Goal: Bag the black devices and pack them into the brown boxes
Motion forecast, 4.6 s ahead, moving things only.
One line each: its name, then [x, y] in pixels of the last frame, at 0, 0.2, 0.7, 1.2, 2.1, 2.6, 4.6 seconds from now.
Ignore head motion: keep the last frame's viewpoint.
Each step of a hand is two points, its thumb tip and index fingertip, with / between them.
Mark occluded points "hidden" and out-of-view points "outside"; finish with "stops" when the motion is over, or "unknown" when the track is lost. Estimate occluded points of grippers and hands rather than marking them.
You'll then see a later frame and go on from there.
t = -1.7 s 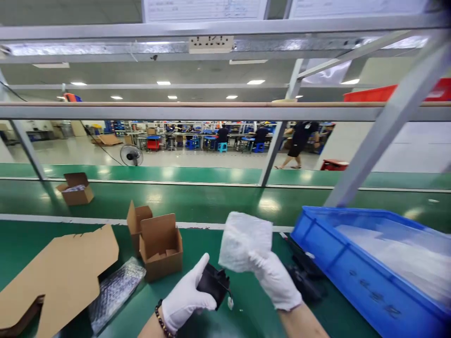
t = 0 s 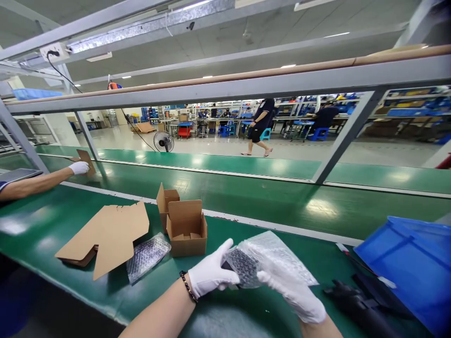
black device with wired module: [238, 267] [233, 260] [223, 254] [213, 312] [208, 318] [210, 323] [206, 306]
bubble wrap bag: [271, 260] [263, 247] [232, 245] [234, 256] [214, 257] [222, 265] [223, 314]
left hand: [241, 285]/[231, 240] [231, 282]/[235, 252] [217, 264]/[215, 243] [219, 261]/[211, 267] [211, 270]/[198, 276] [218, 286]/[211, 290] [197, 307]/[194, 255]
right hand: [259, 270]/[252, 247] [239, 268]/[228, 248] [223, 265]/[217, 264] [220, 262]/[219, 270] [205, 287]/[208, 298] [226, 252]/[223, 240] [216, 312]/[205, 288]

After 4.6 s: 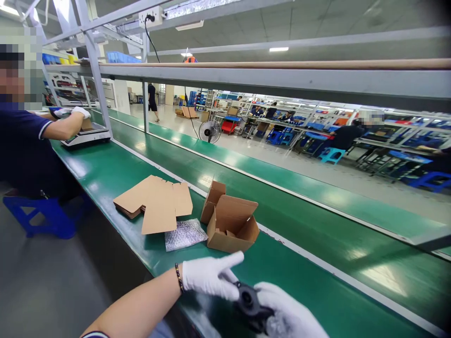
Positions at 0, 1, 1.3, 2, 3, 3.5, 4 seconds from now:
black device with wired module: [250, 305] [240, 245] [252, 252] hidden hidden hidden hidden
bubble wrap bag: [277, 325] [241, 241] [241, 237] [264, 231] [259, 167] stops
open brown cardboard box: [233, 227] [252, 246] [253, 248] [268, 234] [259, 170] stops
black device with wired module: hidden hidden hidden [415, 278] [364, 251] [316, 250] [255, 256]
left hand: [238, 300]/[237, 250] [235, 257]/[230, 255] [235, 259]/[231, 257] [255, 263]/[253, 233] [247, 272]/[253, 254] [256, 268]/[258, 249] [269, 253]/[269, 236]
right hand: [263, 317]/[255, 289] [245, 255]/[235, 239] [263, 246]/[251, 240] [264, 255]/[256, 248] [342, 248]/[357, 240] [307, 252]/[314, 244] [264, 258]/[251, 250]

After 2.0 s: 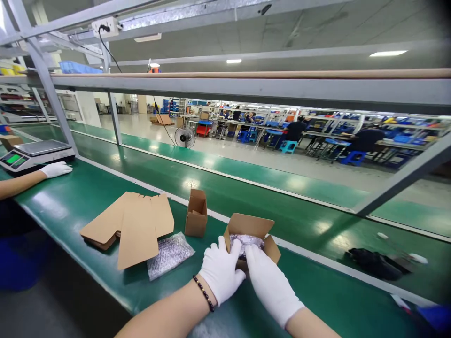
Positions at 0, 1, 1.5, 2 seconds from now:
bubble wrap bag: [246, 244] [231, 177] stops
open brown cardboard box: [250, 244] [232, 180] stops
black device with wired module: [373, 263] [330, 237] [294, 247] [241, 273]
left hand: [244, 276]/[237, 242] [238, 284]/[242, 262] [246, 279]/[245, 257] [255, 261]/[253, 243]
right hand: [251, 263]/[243, 256] [314, 237]/[323, 227] [288, 250]/[292, 240] [251, 268]/[238, 261]

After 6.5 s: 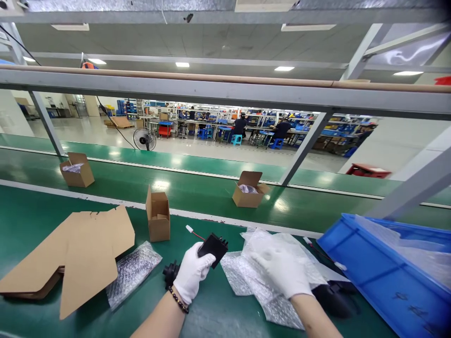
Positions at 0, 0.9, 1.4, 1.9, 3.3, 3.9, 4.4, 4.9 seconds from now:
black device with wired module: [212, 251] [210, 254] [202, 251] [211, 255] [208, 248] [211, 245] [213, 247] [209, 247]
bubble wrap bag: hidden [225, 233] [216, 223] [228, 236] [220, 228] [226, 240] [225, 238] [218, 233]
left hand: [216, 254]/[210, 253] [215, 261]/[198, 231] [211, 253]/[202, 245] [220, 265]/[191, 232] [212, 254]/[208, 249] [216, 259]/[203, 236] [216, 266]/[197, 233] [206, 245]/[203, 242]

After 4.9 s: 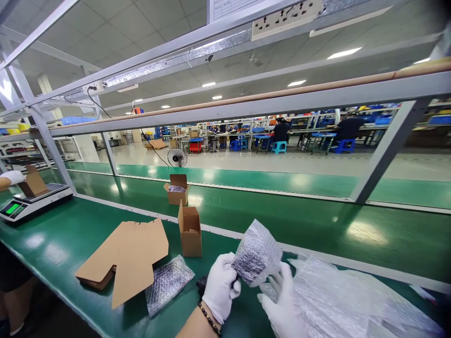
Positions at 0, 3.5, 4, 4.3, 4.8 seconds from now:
black device with wired module: [245, 268] [234, 323] [239, 311] [237, 296] [235, 274]
bubble wrap bag: [256, 253] [252, 321] [266, 327] [276, 330] [295, 337]
open brown cardboard box: [190, 230] [190, 230] [190, 230] [190, 230] [230, 278]
left hand: [241, 264]/[239, 261] [216, 291]/[223, 290] [235, 280]/[236, 292] [223, 254]/[207, 236] [216, 276]/[215, 280]
right hand: [259, 284]/[282, 262] [227, 323]/[229, 292] unknown

